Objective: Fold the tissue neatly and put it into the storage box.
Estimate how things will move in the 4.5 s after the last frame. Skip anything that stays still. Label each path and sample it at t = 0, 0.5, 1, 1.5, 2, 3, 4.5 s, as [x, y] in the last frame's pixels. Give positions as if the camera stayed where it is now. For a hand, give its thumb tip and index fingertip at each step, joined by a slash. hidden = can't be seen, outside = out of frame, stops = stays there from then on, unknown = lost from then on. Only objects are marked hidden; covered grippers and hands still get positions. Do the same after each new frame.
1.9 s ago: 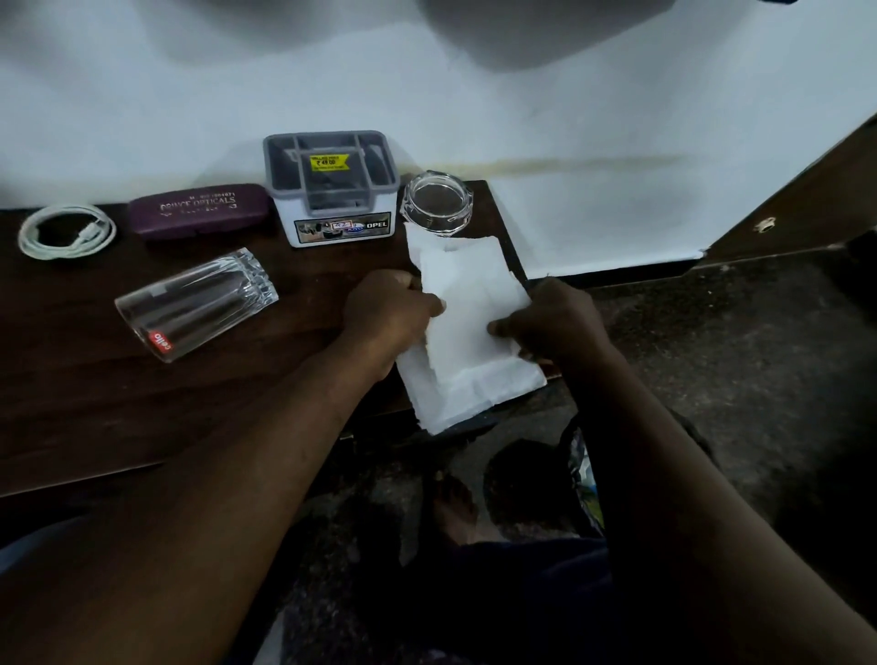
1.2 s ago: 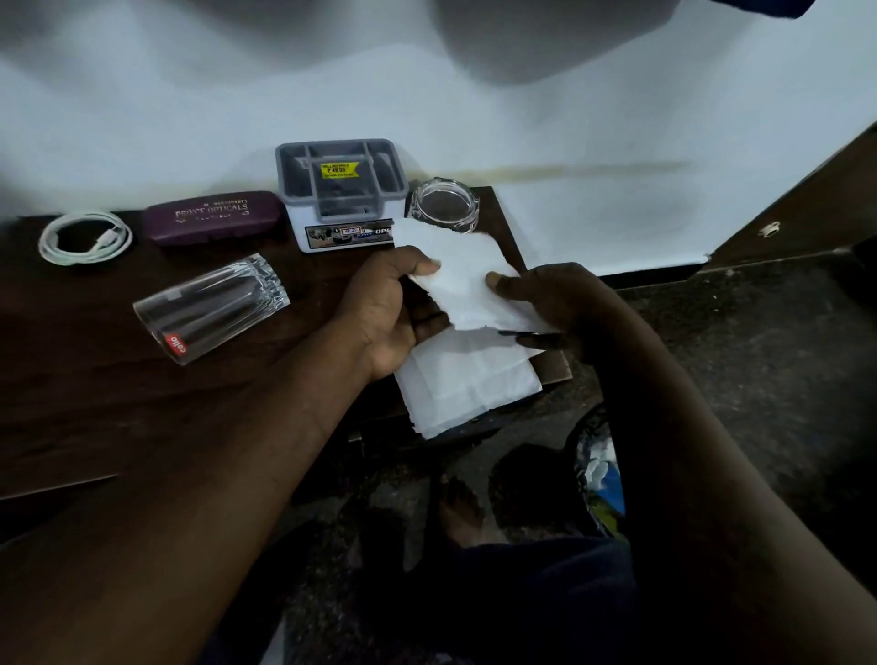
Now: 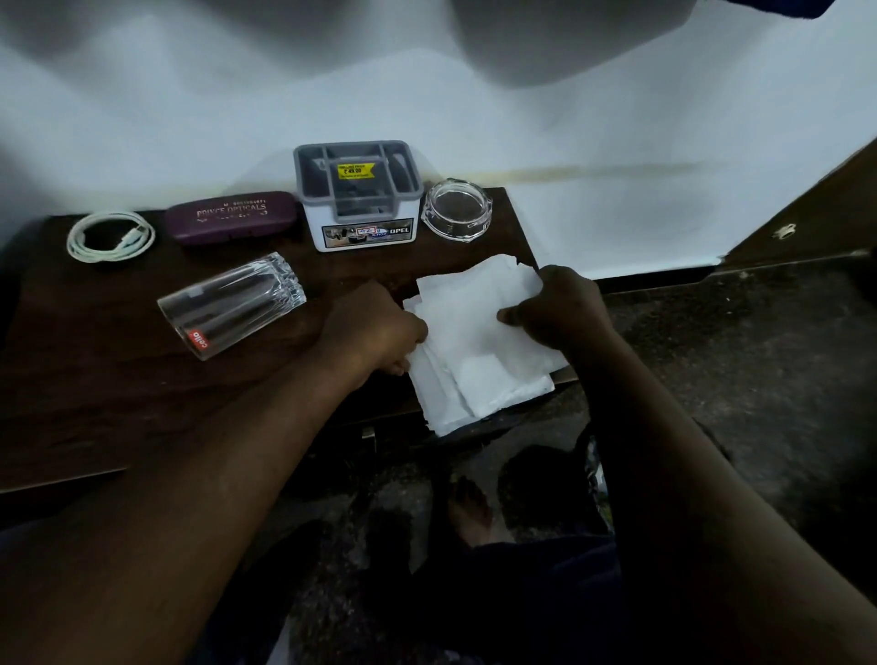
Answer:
white tissue stack: [480, 329] [489, 320] [487, 335] [493, 321] [495, 321] [472, 356] [390, 231]
left hand: [419, 336]/[410, 345] [438, 328]/[432, 333] [439, 317]/[428, 316] [453, 327]/[441, 321] [457, 302]/[455, 306] [416, 334]/[390, 324] [362, 224]/[351, 208]
right hand: [498, 310]/[531, 290] [490, 291]/[506, 293] [497, 324]/[538, 310] [493, 311]/[524, 291] [495, 304]/[520, 300] [499, 319]/[535, 316] [411, 226]/[429, 200]

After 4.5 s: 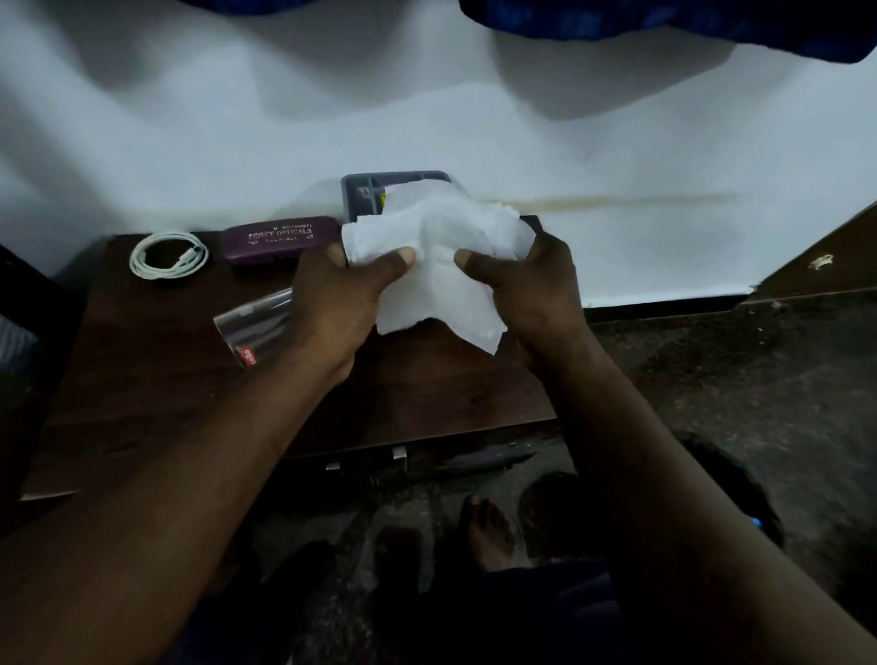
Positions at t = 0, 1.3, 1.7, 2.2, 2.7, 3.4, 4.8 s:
white tissue stack: [436, 261] [403, 295] [388, 308] [371, 364] [373, 359] [392, 352] [395, 284]
left hand: [409, 253]/[399, 238] [385, 296]/[368, 294] [377, 302]/[367, 286] [364, 324]/[363, 323] [361, 313]/[367, 313] [390, 288]/[391, 321] [376, 276]/[363, 252]
right hand: [456, 256]/[474, 233] [416, 286]/[430, 261] [413, 313]/[414, 270] [366, 316]/[366, 299] [400, 280]/[399, 292] [408, 271]/[403, 275] [418, 282]/[425, 253]

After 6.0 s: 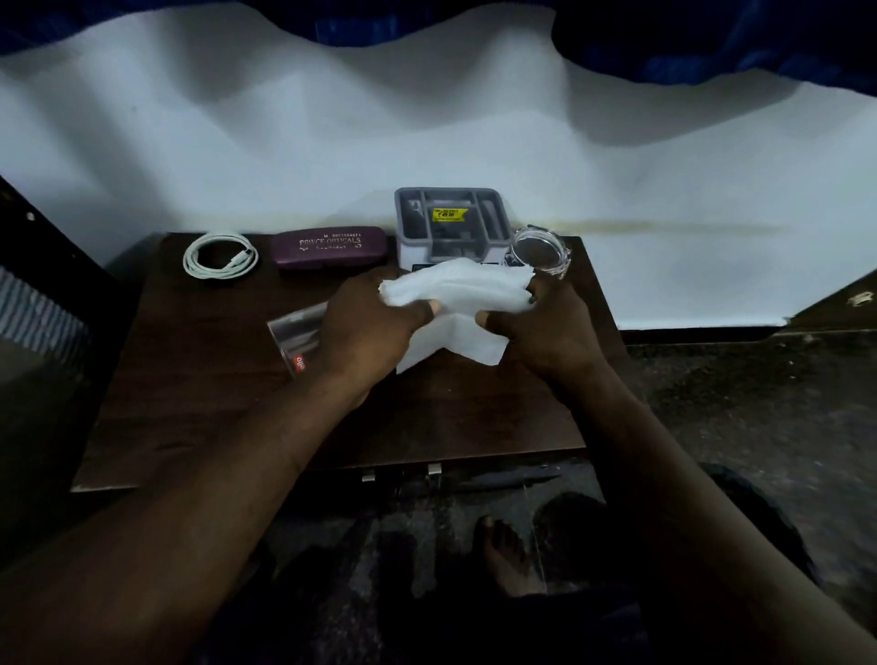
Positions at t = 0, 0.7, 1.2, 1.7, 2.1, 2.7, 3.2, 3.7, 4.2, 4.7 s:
white tissue stack: [456, 310] [458, 301] [457, 315] [470, 290] [465, 307] [457, 316] [447, 310] [438, 322] [437, 338] [469, 276]
left hand: [442, 300]/[425, 279] [449, 282]/[423, 266] [445, 302]/[426, 276] [449, 290]/[450, 277] [437, 267]/[443, 282] [428, 263]/[433, 265] [405, 225]/[422, 260] [379, 202]/[422, 246] [385, 226]/[390, 265] [435, 265]/[439, 257]
right hand: [483, 316]/[499, 293] [484, 296]/[505, 269] [472, 310]/[493, 278] [489, 293]/[507, 257] [488, 291]/[480, 279] [477, 301]/[467, 279] [464, 309]/[458, 286] [460, 301]/[440, 294] [450, 309]/[439, 307] [498, 258]/[512, 238]

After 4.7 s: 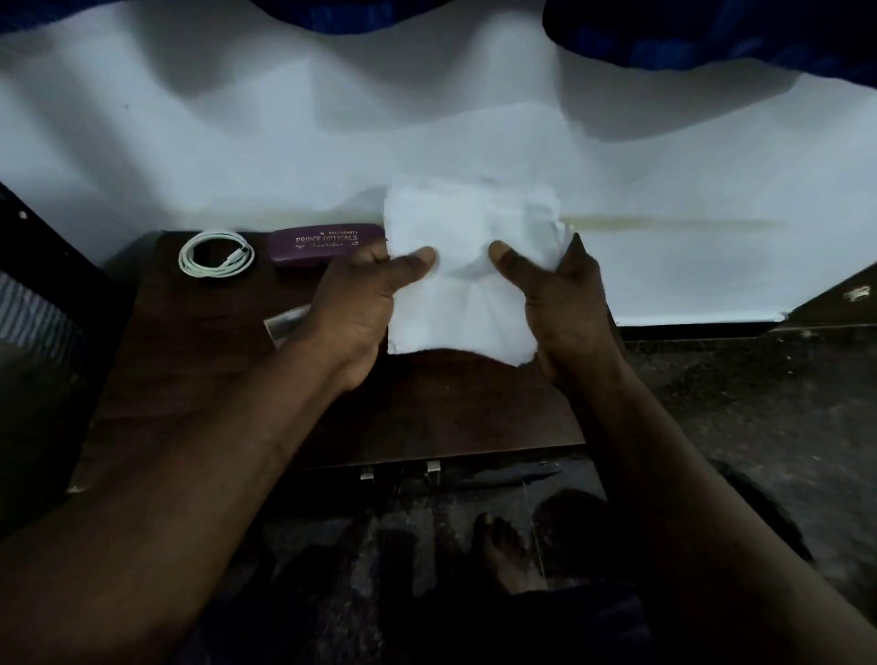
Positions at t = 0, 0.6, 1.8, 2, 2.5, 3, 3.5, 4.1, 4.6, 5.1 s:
white tissue stack: [466, 271] [460, 286] [450, 276] [447, 276] [412, 284] [422, 265] [416, 248] [411, 196] [430, 118] [454, 121]
left hand: [432, 261]/[436, 253] [443, 282]/[435, 262] [379, 260]/[410, 254] [369, 233]/[396, 262] [387, 266]/[378, 205] [405, 246]/[402, 244] [398, 254]/[410, 248] [413, 232]/[403, 203] [442, 161]/[423, 131] [440, 145]/[425, 159]
right hand: [495, 254]/[509, 233] [477, 281]/[489, 261] [504, 276]/[490, 265] [506, 271]/[496, 256] [464, 259]/[484, 272] [436, 284]/[434, 261] [431, 272]/[432, 248] [431, 247]/[441, 223] [454, 162]/[465, 149] [462, 167]/[484, 170]

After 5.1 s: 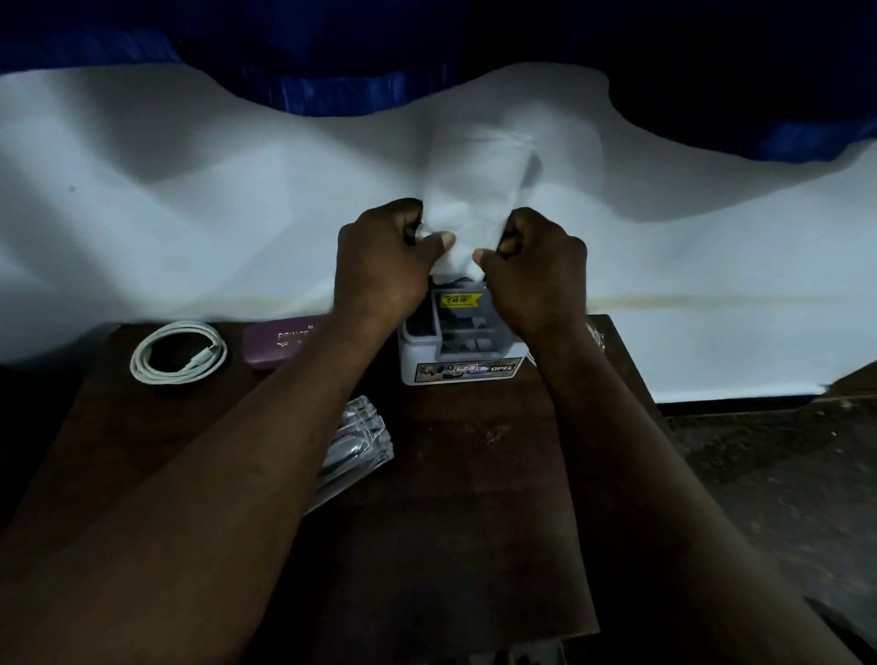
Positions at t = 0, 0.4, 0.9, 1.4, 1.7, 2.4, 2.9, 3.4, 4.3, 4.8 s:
white tissue stack: [470, 202] [470, 213] [475, 228] [476, 234] [473, 242] [465, 247] stops
round glass ashtray: [592, 336] [592, 336] [592, 336] [592, 336] [592, 336] [592, 336] [592, 336] [588, 352] [584, 341] [604, 354]
left hand: [455, 229]/[436, 244] [449, 269]/[432, 259] [449, 251]/[415, 263] [448, 261]/[431, 268] [450, 263]/[430, 266] [451, 255]/[432, 265] [445, 248]/[420, 214] [540, 299]/[530, 295] [532, 336]/[532, 315] [521, 411]/[523, 345]
right hand: [479, 250]/[506, 257] [480, 265]/[504, 264] [483, 262]/[503, 260] [484, 254]/[510, 250] [481, 259]/[517, 261] [476, 261]/[504, 265] [558, 301]/[572, 296] [536, 344]/[562, 303] [598, 335]/[605, 340] [584, 346]/[598, 347]

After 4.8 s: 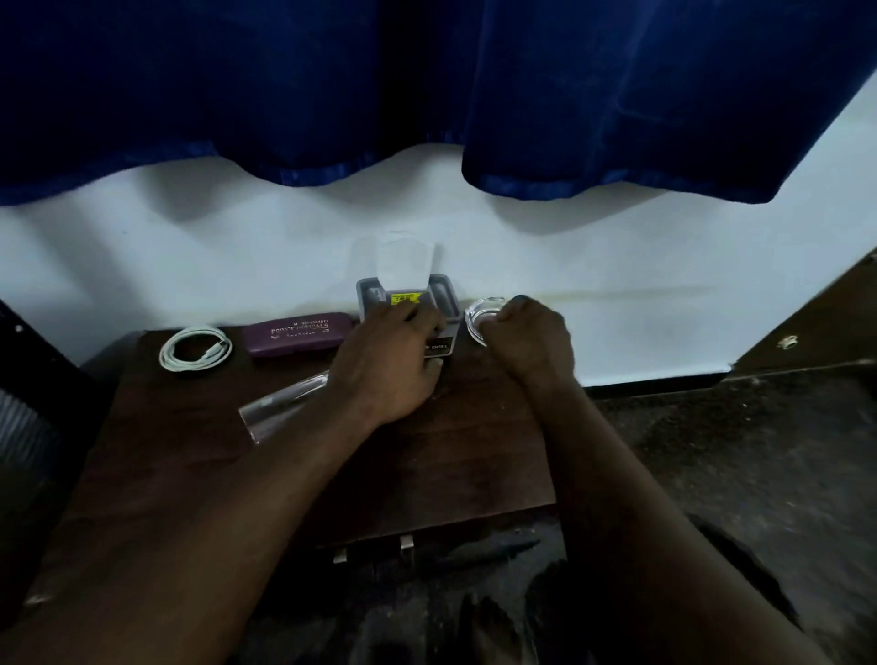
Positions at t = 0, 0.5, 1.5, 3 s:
clear drinking glass: [286, 407] [310, 415] [458, 352] [503, 294]
left hand: [437, 360]/[439, 319] [327, 445]/[319, 389] [468, 396]/[447, 354] [482, 375]/[459, 326]
right hand: [483, 319]/[498, 323] [385, 430]/[410, 427] [422, 362]/[442, 353] [485, 304]/[520, 275]

